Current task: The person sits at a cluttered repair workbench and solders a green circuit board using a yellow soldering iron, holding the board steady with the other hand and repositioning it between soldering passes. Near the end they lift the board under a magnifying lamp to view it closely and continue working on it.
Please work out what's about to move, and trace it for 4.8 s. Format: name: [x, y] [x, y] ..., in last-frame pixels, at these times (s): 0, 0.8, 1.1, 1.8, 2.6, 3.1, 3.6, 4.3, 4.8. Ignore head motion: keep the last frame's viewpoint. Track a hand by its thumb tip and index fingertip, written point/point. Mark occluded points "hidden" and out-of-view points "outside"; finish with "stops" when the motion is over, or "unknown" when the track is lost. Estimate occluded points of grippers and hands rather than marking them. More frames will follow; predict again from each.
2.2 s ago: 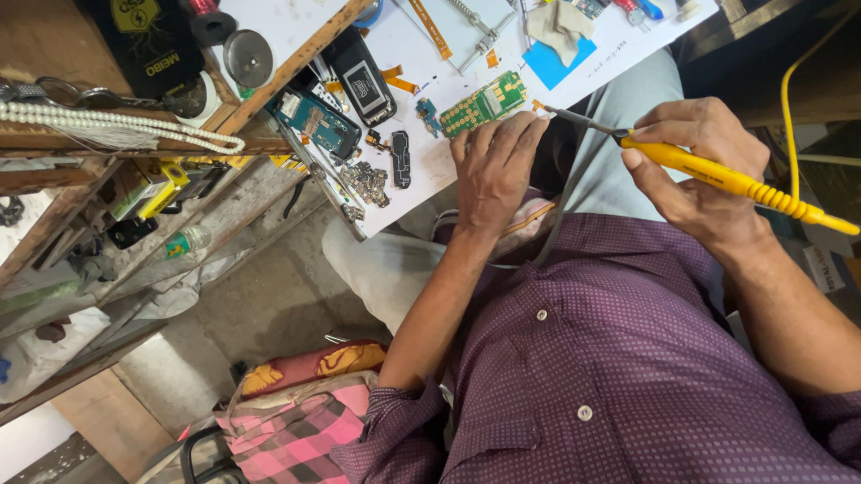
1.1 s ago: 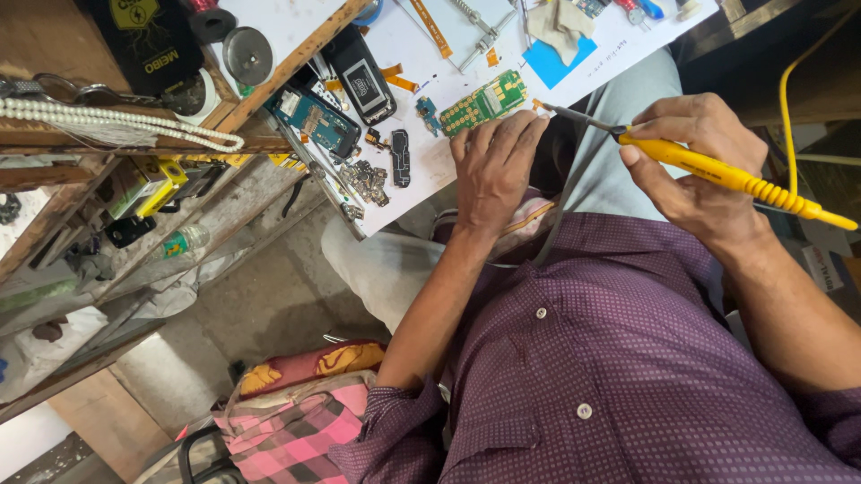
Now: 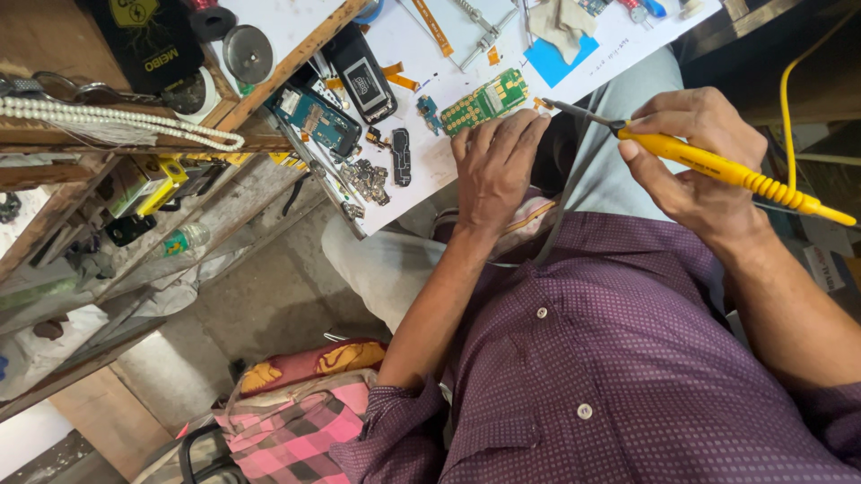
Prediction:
yellow soldering iron: [697, 159] [688, 160] [695, 155] [760, 154] [736, 163] [719, 175] [661, 186] [636, 185] [658, 176]
small orange flex cable: [541, 104] [540, 105] [541, 104] [538, 105] [458, 92] [490, 150] [491, 154] stops
left hand: [531, 139]/[544, 115] [531, 140]/[543, 115] [531, 140]/[543, 115] [531, 136]/[542, 117] [472, 116]/[468, 105] [497, 172]/[492, 160] [500, 178]/[497, 167] stops
right hand: [620, 137]/[636, 125] [614, 138]/[629, 126] [622, 128]/[640, 120] [700, 132]/[720, 121] [679, 145]/[699, 135] [654, 161]/[675, 151] [593, 177]/[609, 168] [574, 179]/[586, 167] [595, 163]/[612, 152]

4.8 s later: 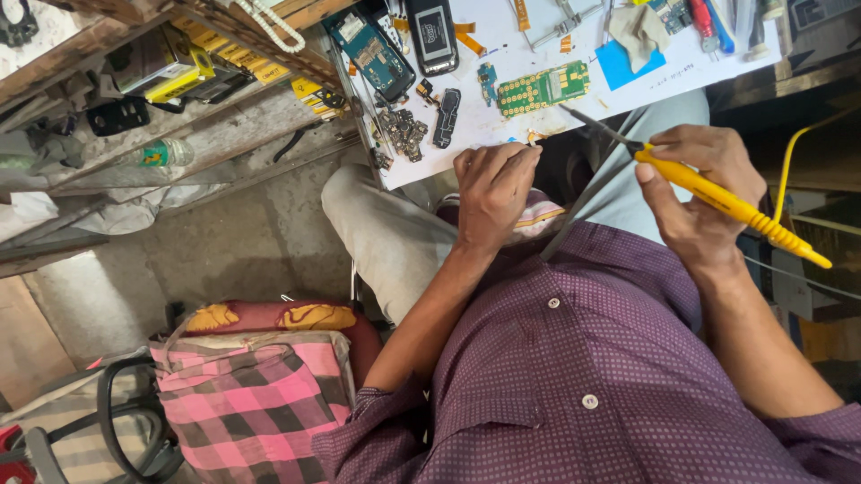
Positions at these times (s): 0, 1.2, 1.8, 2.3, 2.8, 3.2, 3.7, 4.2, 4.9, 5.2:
yellow soldering iron: [697, 186] [723, 184] [723, 183] [724, 182] [711, 189] [696, 195] [677, 201] [664, 195] stops
small orange flex cable: [533, 137] [524, 133] [527, 132] [514, 125] [515, 133] stops
left hand: [534, 164]/[536, 148] [534, 158]/[531, 145] [533, 158]/[532, 145] [505, 143]/[501, 129] [497, 145]/[499, 136] [500, 150]/[501, 141] [510, 153]/[504, 142] stops
right hand: [639, 162]/[661, 153] [668, 160]/[688, 156] [668, 163]/[688, 156] [669, 161]/[690, 154] [655, 163]/[677, 160] [637, 171]/[660, 163] [618, 180]/[636, 171] [606, 178]/[623, 167] stops

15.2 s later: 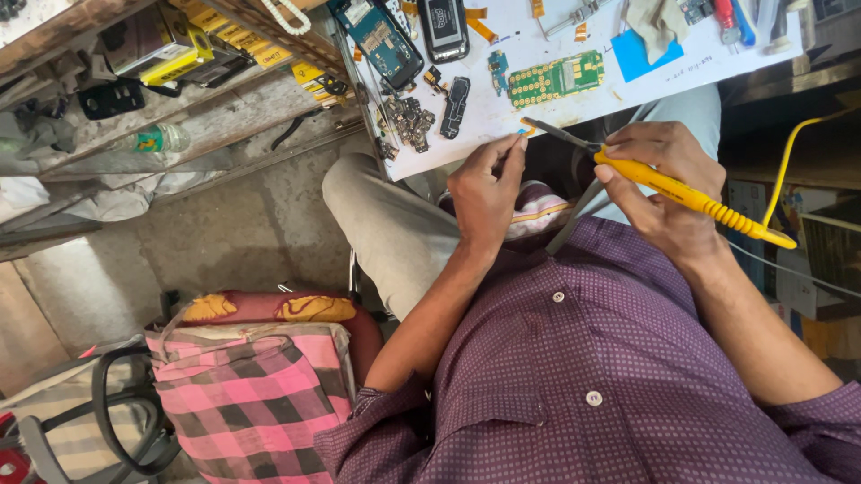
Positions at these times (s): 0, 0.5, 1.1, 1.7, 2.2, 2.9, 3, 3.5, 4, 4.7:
yellow soldering iron: [658, 181] [712, 174] [704, 185] [710, 188] [712, 186] [756, 188] [758, 186] [757, 185] [778, 159] [751, 180]
small orange flex cable: [527, 129] [527, 127] [487, 105] [488, 95] [490, 93] [497, 82] [488, 80] [491, 102] hidden hidden
left hand: [521, 143]/[516, 135] [518, 144]/[515, 133] [477, 124]/[479, 117] [479, 117]/[480, 109] [482, 116]/[483, 109] [495, 104]/[487, 91] [486, 104]/[477, 91] [499, 125]/[488, 120] [523, 119]/[509, 87] [531, 112]/[524, 69]
right hand: [597, 166]/[615, 151] [648, 151]/[672, 143] [646, 160]/[670, 157] [647, 160]/[672, 153] [649, 159]/[675, 151] [709, 164]/[739, 144] [711, 165]/[740, 145] [706, 162]/[738, 144] [734, 148]/[758, 136] [698, 159]/[723, 152]

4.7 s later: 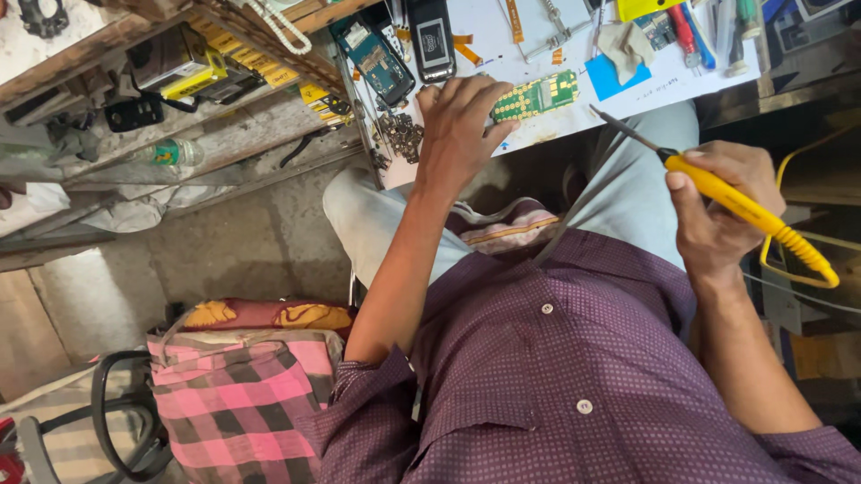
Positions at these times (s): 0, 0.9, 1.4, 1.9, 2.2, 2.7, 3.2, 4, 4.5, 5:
yellow soldering iron: [718, 190] [677, 193] stops
right hand: [669, 170]/[692, 163] [628, 170]/[649, 160] stops

